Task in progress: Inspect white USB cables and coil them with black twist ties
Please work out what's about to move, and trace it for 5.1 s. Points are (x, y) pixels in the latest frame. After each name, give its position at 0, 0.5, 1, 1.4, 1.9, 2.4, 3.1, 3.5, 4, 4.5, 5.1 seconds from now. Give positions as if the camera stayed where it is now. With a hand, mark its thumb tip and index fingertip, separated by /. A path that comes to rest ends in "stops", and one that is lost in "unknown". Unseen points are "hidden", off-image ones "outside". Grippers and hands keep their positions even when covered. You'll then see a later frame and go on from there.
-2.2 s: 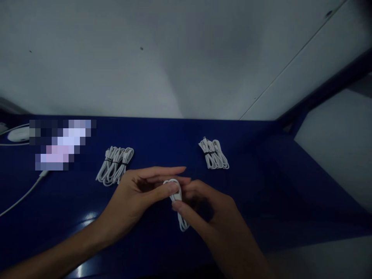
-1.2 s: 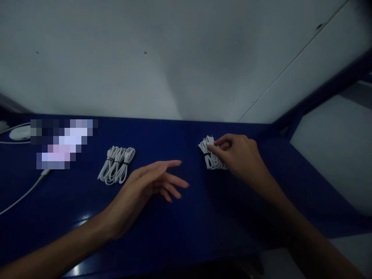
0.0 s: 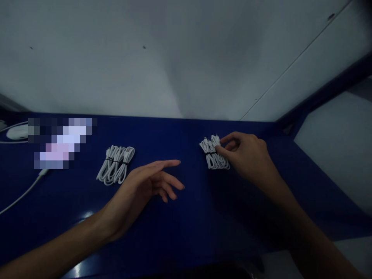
coiled white USB cable: (126, 164) (126, 164) (126, 164) (126, 164) (126, 161) (129, 161) (175, 164) (173, 162) (173, 167) (175, 163) (170, 164)
black twist tie: (126, 163) (126, 163) (126, 163) (126, 163) (126, 163) (128, 162) (174, 163) (173, 163) (173, 168) (177, 162) (177, 166)
left hand: (164, 162)/(182, 163) (179, 180)/(184, 182) (127, 161)/(121, 165) (127, 159)/(118, 168) (133, 165)/(116, 168) (132, 163)/(119, 171) (184, 169)/(176, 160) (178, 166)/(179, 155) (177, 178)/(176, 160) (177, 165)/(173, 158) (177, 164)/(180, 152)
right hand: (218, 146)/(219, 146) (216, 146)/(218, 145) (214, 148)/(216, 146) (217, 147)/(220, 146) (217, 146)/(222, 143) (220, 140)/(223, 140) (183, 157)/(175, 148) (186, 159)/(181, 149) (177, 170)/(178, 177) (181, 161)/(184, 172) (184, 166)/(185, 174)

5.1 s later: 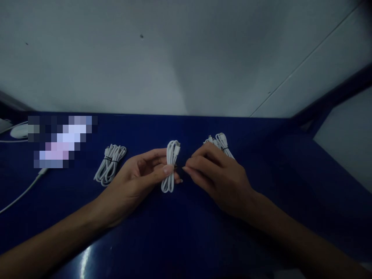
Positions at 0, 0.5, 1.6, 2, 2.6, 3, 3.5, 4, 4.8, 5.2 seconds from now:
left hand: (177, 166)/(182, 152) (175, 167)/(181, 158) (178, 176)/(182, 158) (176, 164)/(175, 158) (176, 166)/(182, 158) (176, 165)/(179, 157) (178, 167)/(175, 157) (180, 173)/(176, 161) (181, 177)/(182, 157) (182, 171)/(181, 157)
right hand: (186, 168)/(188, 177) (189, 164)/(189, 171) (187, 161)/(187, 168) (187, 168)/(186, 177) (187, 160)/(185, 163) (191, 162)/(193, 168) (187, 170)/(187, 169) (181, 173)/(181, 175) (183, 170)/(184, 174) (187, 166)/(185, 170)

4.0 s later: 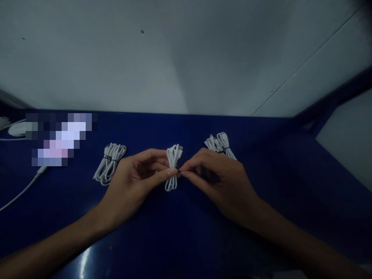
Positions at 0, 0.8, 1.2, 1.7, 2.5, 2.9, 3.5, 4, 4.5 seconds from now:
coiled white USB cable: (173, 167) (175, 168) (173, 167) (171, 165) (169, 160) (165, 154) (157, 145) (128, 130) (139, 152)
black twist tie: (179, 171) (182, 172) (181, 168) (180, 167) (179, 161) (169, 155) (165, 154) (173, 155) (180, 157)
left hand: (181, 174)/(177, 162) (182, 177)/(183, 157) (183, 172)/(182, 158) (177, 168)/(176, 160) (173, 160)/(176, 149) (163, 153)/(167, 143) (159, 144)/(155, 139) (135, 127)/(127, 127) (167, 149)/(168, 159)
right hand: (182, 173)/(182, 176) (184, 171)/(185, 175) (188, 166)/(186, 171) (196, 164)/(190, 171) (188, 166)/(189, 168) (184, 170)/(184, 173) (178, 176)/(180, 181) (192, 156)/(194, 166) (192, 157)/(192, 164)

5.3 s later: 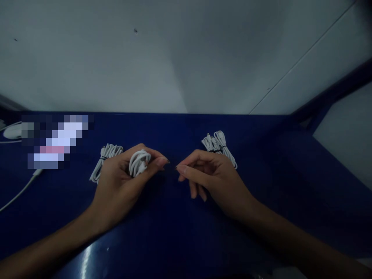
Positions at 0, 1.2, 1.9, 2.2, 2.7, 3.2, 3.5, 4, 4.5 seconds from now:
coiled white USB cable: (139, 163) (135, 155) (141, 159) (139, 155) (160, 168) (165, 171) (164, 172) (171, 173) (172, 173)
left hand: (164, 159)/(163, 166) (157, 147)/(154, 163) (162, 155)/(150, 168) (159, 149)/(154, 159) (164, 161)/(173, 152) (173, 170)/(175, 162) (171, 171)/(170, 164) (167, 162)/(175, 163) (173, 175)/(175, 163)
right hand: (175, 167)/(176, 174) (178, 164)/(179, 167) (180, 168)/(181, 174) (184, 166)/(182, 172) (182, 163)/(181, 167) (176, 163)/(177, 168) (172, 172)/(171, 182) (177, 162)/(169, 169) (176, 163)/(171, 174)

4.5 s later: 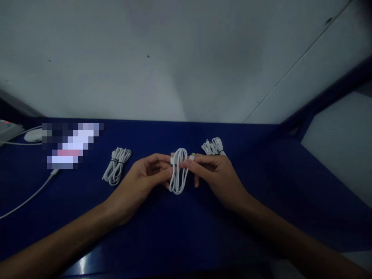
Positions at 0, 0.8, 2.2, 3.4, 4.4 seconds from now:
coiled white USB cable: (178, 170) (181, 170) (187, 172) (185, 173) (182, 173)
left hand: (179, 172)/(180, 163) (177, 161)/(178, 155) (174, 162)/(180, 150) (182, 170)/(179, 175) (180, 166)/(177, 164)
right hand: (182, 161)/(178, 171) (184, 160)/(181, 169) (188, 159)/(186, 171) (187, 162)/(185, 173) (186, 160)/(184, 174)

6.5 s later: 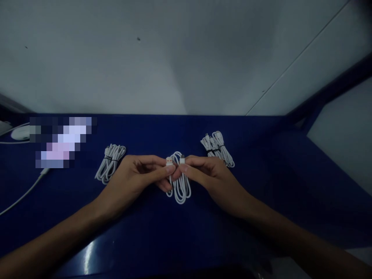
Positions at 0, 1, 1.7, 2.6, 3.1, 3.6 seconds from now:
coiled white USB cable: (180, 177) (177, 177) (176, 177) (176, 169) stops
left hand: (177, 169)/(177, 172) (175, 165)/(178, 173) (178, 173)/(181, 166) (174, 168)/(174, 162) (175, 165)/(176, 161) (176, 168)/(176, 158)
right hand: (178, 165)/(171, 180) (175, 168)/(173, 184) (173, 168)/(166, 179) (180, 160)/(169, 166) (174, 165)/(178, 184) (176, 164)/(175, 169)

